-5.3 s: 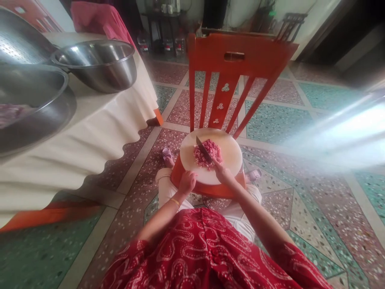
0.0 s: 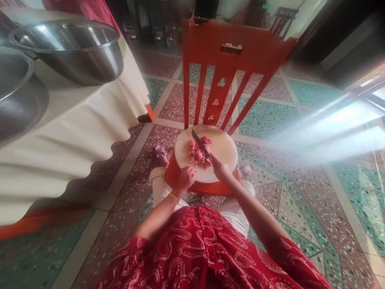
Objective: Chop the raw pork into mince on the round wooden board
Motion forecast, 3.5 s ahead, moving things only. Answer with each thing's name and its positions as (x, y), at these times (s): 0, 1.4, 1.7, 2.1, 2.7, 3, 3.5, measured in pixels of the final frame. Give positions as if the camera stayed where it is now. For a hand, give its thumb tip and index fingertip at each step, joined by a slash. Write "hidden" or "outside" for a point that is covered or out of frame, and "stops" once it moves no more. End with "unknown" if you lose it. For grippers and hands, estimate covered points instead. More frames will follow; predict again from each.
steel cleaver with black handle: (202, 145) (202, 140) (201, 140) (199, 135) (203, 142) (204, 149) (212, 134)
right hand: (211, 161)/(209, 153) (211, 158)/(210, 150) (210, 158)/(209, 149) (209, 158)/(208, 149) (213, 159)/(211, 151) (213, 161)/(211, 155) (221, 158)/(220, 149)

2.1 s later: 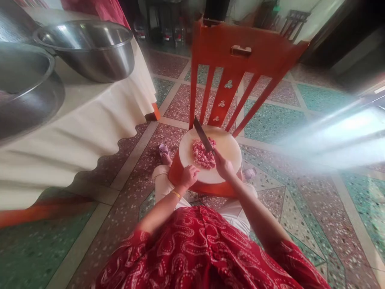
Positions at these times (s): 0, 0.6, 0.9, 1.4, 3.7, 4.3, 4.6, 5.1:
steel cleaver with black handle: (204, 136) (207, 144) (208, 150) (217, 136) (214, 145) (209, 174) (207, 153) (223, 126)
left hand: (195, 172)/(198, 173) (195, 172)/(199, 173) (195, 172)/(198, 172) (195, 172)/(199, 173) (196, 171)/(199, 173) (186, 175)/(189, 175) (187, 174)/(191, 174) (197, 169)/(201, 169)
right hand: (213, 159)/(212, 150) (217, 160)/(216, 153) (217, 163)/(215, 156) (225, 160)/(224, 151) (223, 159)/(221, 155) (229, 183)/(227, 179) (221, 164)/(220, 164) (228, 158)/(231, 145)

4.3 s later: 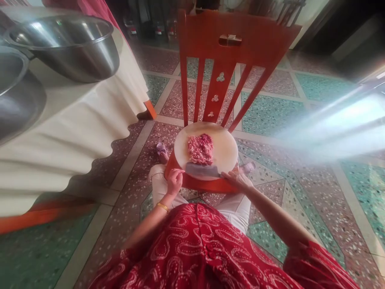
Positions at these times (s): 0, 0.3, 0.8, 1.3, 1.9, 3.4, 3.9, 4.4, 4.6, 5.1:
steel cleaver with black handle: (205, 171) (202, 150) (214, 121) (201, 139) (201, 133) (192, 149) (188, 142) (197, 140) (199, 145) (208, 146)
left hand: (180, 173)/(184, 173) (181, 172)/(186, 172) (192, 166)/(196, 166) (191, 166)/(195, 167) (190, 167)/(194, 166) (190, 168)/(194, 168) (191, 168)/(194, 169) (184, 158)/(189, 158) (176, 153)/(186, 152) (187, 157)/(189, 163)
right hand: (225, 178)/(223, 174) (215, 160)/(216, 160) (221, 154)/(224, 140) (210, 156)/(210, 146) (208, 156)/(208, 146) (202, 162)/(200, 152) (201, 165)/(199, 155) (209, 161)/(207, 150) (212, 164)/(210, 154) (218, 161)/(216, 152)

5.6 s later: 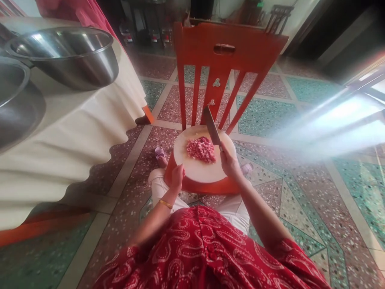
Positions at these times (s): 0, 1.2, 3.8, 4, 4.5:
steel cleaver with black handle: (213, 129) (216, 154) (210, 139) (204, 154) (205, 157)
left hand: (183, 166)/(184, 174) (183, 170)/(183, 177) (175, 155)/(186, 154) (168, 153)/(182, 151) (170, 156)/(182, 154)
right hand: (218, 158)/(218, 148) (217, 165)/(217, 162) (218, 157)/(219, 151) (214, 164)/(213, 156) (212, 172)/(212, 161)

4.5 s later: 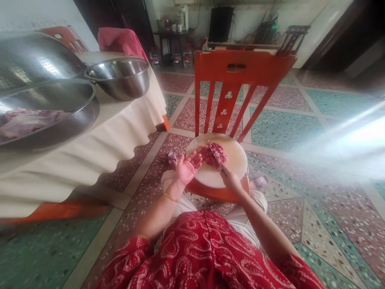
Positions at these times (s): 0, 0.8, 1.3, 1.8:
steel cleaver with black handle: (216, 159) (219, 155) (214, 157) (216, 168)
left hand: (184, 153)/(195, 153) (191, 164)/(191, 164) (189, 162)/(195, 161) (198, 156)/(211, 155)
right hand: (222, 173)/(222, 163) (228, 168)/(226, 161) (222, 176)/(221, 166) (230, 181)/(227, 171)

